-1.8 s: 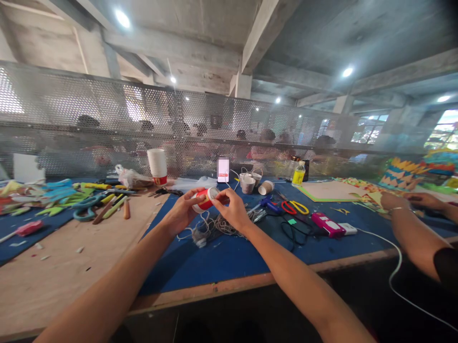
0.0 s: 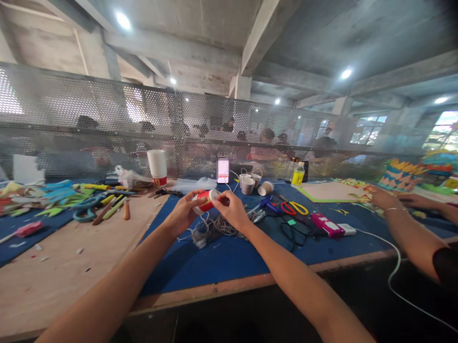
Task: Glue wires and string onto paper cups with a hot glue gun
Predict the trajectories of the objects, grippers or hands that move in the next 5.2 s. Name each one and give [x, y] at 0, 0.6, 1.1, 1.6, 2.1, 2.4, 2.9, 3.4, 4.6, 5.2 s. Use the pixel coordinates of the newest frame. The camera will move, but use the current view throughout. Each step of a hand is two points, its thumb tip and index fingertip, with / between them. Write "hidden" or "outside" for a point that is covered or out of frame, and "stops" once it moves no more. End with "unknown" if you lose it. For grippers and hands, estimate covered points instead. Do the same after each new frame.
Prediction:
right hand: [214, 201]/[218, 203] [214, 201]/[217, 202] [216, 202]/[217, 201] [220, 203]/[216, 202] [221, 202]/[217, 201] [220, 202]/[216, 201] [222, 199]/[220, 189] [219, 200]/[218, 199] [269, 207]/[272, 203] [273, 200]/[275, 198]

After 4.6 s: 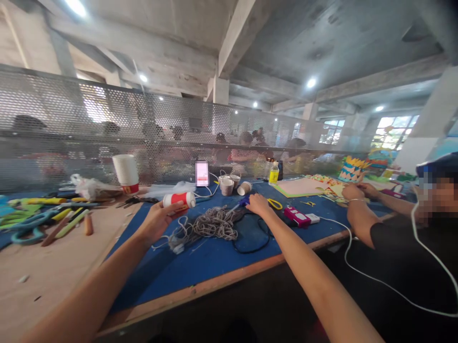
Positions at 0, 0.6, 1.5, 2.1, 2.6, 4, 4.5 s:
blue hot glue gun: [245, 201] [247, 196] [207, 205] stops
right hand: [247, 206]/[250, 202] [249, 199]/[251, 197] [205, 213]/[209, 213] [204, 217]/[207, 214] [204, 215]/[207, 212] [206, 215]/[211, 213] [206, 214]/[212, 214]

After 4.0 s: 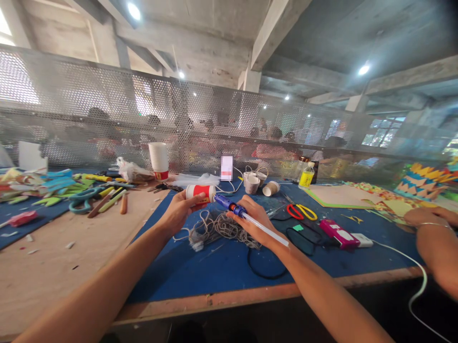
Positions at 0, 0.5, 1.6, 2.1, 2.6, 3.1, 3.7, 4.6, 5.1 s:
blue hot glue gun: [233, 207] [233, 207] [236, 200] [235, 197] [234, 200] [234, 200] [234, 201] [232, 203] [231, 204]
right hand: [230, 215]/[235, 213] [230, 214]/[236, 214] [232, 207]/[239, 209] [231, 205]/[235, 206] [231, 208]/[238, 208] [231, 207]/[239, 209] [231, 208]/[239, 209] [230, 211]/[239, 212] [229, 211]/[239, 213]

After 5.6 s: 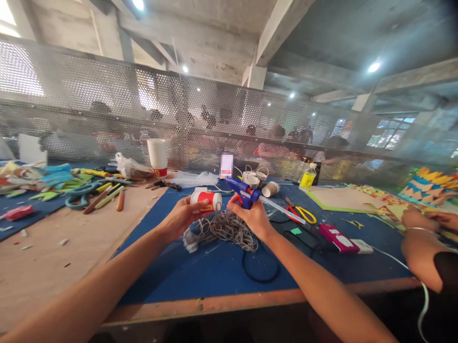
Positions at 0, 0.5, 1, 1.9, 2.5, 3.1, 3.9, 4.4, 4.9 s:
red and white paper cup: [206, 200] [211, 204] [213, 206] [215, 209] [215, 210] [212, 206] [196, 195] stops
blue hot glue gun: [243, 191] [236, 196] [238, 196] [235, 198] [235, 197] [241, 194] [228, 205] [229, 203] [231, 202]
left hand: [210, 201]/[212, 197] [216, 205]/[220, 200] [218, 208]/[219, 204] [220, 212]/[220, 209] [220, 211]/[220, 209] [216, 207]/[218, 204] [200, 195]/[200, 192] stops
right hand: [229, 204]/[232, 203] [225, 211]/[228, 207] [229, 206]/[232, 205] [229, 208]/[232, 205] [229, 207]/[232, 203] [231, 204]/[233, 203] [224, 213]/[228, 213] [225, 213]/[228, 211] [225, 210]/[229, 209]

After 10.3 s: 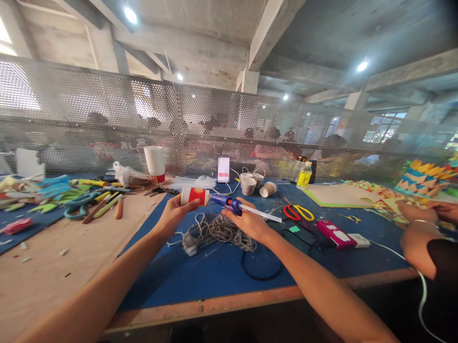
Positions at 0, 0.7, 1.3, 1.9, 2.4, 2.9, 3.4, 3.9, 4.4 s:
red and white paper cup: [195, 196] [194, 197] [202, 203] [197, 200] [203, 203] [211, 209] [212, 212] stops
blue hot glue gun: [228, 203] [226, 204] [237, 195] [232, 199] [236, 195] stops
left hand: [201, 199]/[200, 197] [200, 199]/[200, 196] [204, 202]/[206, 200] [200, 199]/[201, 197] [204, 203]/[206, 199] [212, 208]/[216, 204] [215, 214]/[218, 208] stops
right hand: [223, 211]/[232, 213] [223, 213]/[229, 213] [228, 203]/[226, 205] [224, 209]/[226, 213] [226, 207]/[228, 208] [227, 209]/[230, 205] stops

